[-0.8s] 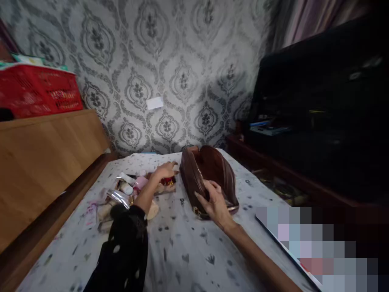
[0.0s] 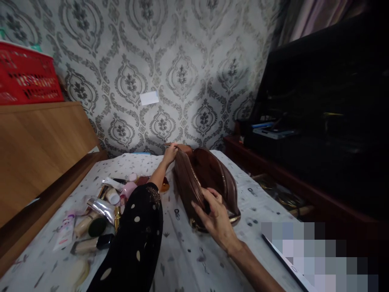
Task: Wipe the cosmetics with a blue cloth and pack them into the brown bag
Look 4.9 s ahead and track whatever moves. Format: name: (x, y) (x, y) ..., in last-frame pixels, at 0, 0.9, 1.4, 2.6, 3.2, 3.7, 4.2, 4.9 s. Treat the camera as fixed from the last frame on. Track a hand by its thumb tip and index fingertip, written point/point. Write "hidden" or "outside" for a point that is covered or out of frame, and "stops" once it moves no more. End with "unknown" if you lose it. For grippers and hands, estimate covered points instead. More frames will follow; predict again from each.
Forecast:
cream and blue jar: (140, 220) (140, 220) (137, 219) (150, 204) (161, 200) (159, 195) (148, 173) (155, 174)
small jar with yellow lid: hidden hidden hidden (99, 183) (99, 183) (99, 183) (99, 183) (126, 171)
silver tube: (102, 208) (107, 209) (100, 191) (80, 187) stops
right hand: (195, 202)/(191, 194) (147, 219)/(140, 209) (130, 224)/(137, 203) (143, 212)/(152, 198) (160, 198)/(166, 197) (150, 201)/(161, 190) (147, 175)/(152, 165) (152, 176)/(158, 169)

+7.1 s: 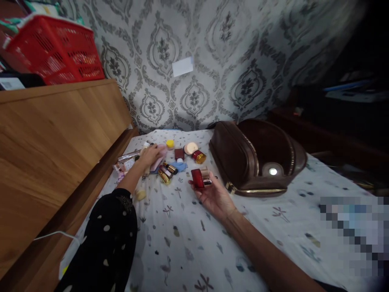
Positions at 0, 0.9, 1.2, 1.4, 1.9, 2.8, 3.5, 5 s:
blue cloth: (179, 166) (179, 166) (169, 154) (166, 161) (162, 162) (189, 180) (184, 184) (198, 183)
red and rose-gold jar: (201, 178) (206, 176) (206, 175) (205, 177) (205, 178) (199, 188) (207, 186) (206, 178)
round pink container: (161, 151) (149, 148) stops
left hand: (161, 154)/(165, 148) (171, 161)/(171, 159) (165, 153)/(167, 154) (159, 160)/(158, 161) (144, 154)/(143, 158) (187, 177)/(192, 174) (188, 183)/(187, 169) (192, 194)/(200, 182)
right hand: (207, 169)/(197, 173) (212, 167)/(202, 170) (210, 167)/(202, 169) (208, 167)/(202, 170) (208, 168)/(204, 170) (185, 193)/(190, 186) (195, 188)/(196, 180) (209, 174)/(200, 177)

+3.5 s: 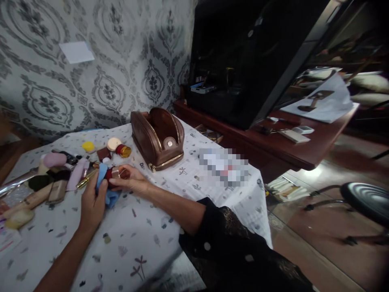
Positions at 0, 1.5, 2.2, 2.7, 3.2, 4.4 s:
blue cloth: (105, 183) (113, 177) (101, 192) (100, 183) (106, 192) (105, 184)
red and rose-gold jar: (117, 174) (127, 166) (116, 173) (119, 176) (120, 170) (115, 180)
left hand: (105, 180)/(104, 166) (114, 189)/(117, 173) (103, 179)/(109, 172) (105, 184)/(109, 170) (106, 182)/(112, 176) (118, 186)/(109, 172)
right hand: (108, 181)/(115, 174) (131, 162)/(120, 169) (122, 163)/(109, 173) (121, 165)/(114, 171) (110, 178)/(123, 156) (115, 188)/(112, 167)

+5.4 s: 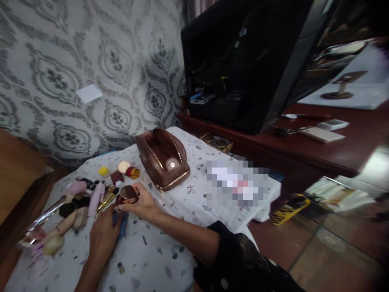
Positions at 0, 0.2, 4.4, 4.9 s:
blue cloth: (120, 221) (116, 229) stops
amber jar with red lid: (132, 173) (132, 173) (126, 182) (122, 192)
left hand: (119, 211)/(117, 205) (119, 210)/(116, 198) (124, 184)/(122, 178) (121, 197)/(119, 190)

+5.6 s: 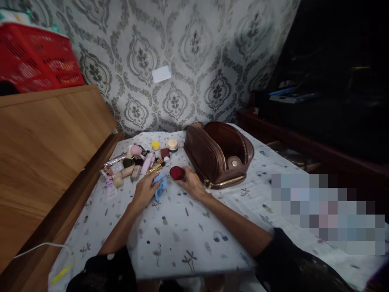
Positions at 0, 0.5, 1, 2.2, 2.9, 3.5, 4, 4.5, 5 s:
blue cloth: (159, 186) (178, 174) (170, 176) (135, 154) (150, 157) (159, 179) (173, 181) (164, 178) (166, 179)
amber jar with red lid: (177, 174) (183, 176) (179, 175) (181, 164) stops
round pink container: (136, 150) (136, 150) (136, 150) (145, 153) (158, 163) (171, 175) (181, 179) stops
left hand: (160, 179)/(161, 177) (178, 178)/(178, 169) (171, 174)/(171, 172) (134, 146)/(137, 147) (151, 158)/(157, 152) (159, 177)/(167, 173) (175, 185)/(175, 173) (168, 179)/(167, 171) (170, 179)/(170, 181)
right hand: (175, 179)/(178, 171) (178, 180)/(176, 173) (176, 182)/(176, 173) (185, 173)/(178, 165) (182, 174)/(176, 167) (169, 183)/(165, 171) (179, 185)/(176, 170) (174, 189)/(176, 174) (174, 187)/(176, 171)

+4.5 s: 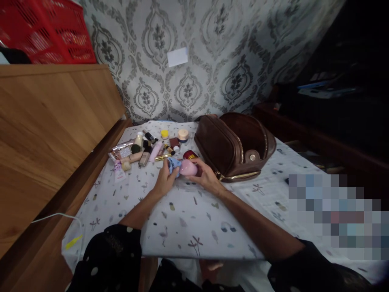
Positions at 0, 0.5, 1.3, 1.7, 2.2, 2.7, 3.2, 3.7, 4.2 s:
blue cloth: (174, 165) (176, 167) (171, 167) (176, 166) (175, 169) (176, 172) (184, 172) (179, 178) (179, 172)
round pink container: (189, 169) (190, 167) (185, 171) (189, 168) (188, 170) (190, 170) (197, 167) (196, 174) (200, 168)
left hand: (178, 166)/(177, 159) (180, 167)/(180, 168) (175, 161)/(176, 165) (188, 174)/(180, 156) (187, 172)/(182, 164) (186, 172)/(181, 165) (190, 176)/(190, 162) (188, 176)/(192, 167) (189, 174)/(181, 157)
right hand: (184, 177)/(186, 163) (185, 175)/(187, 160) (182, 181)/(181, 163) (185, 176)/(185, 159) (183, 180)/(186, 166) (183, 179)/(186, 167) (191, 167)/(187, 166) (183, 182)/(181, 168) (186, 176)/(187, 160)

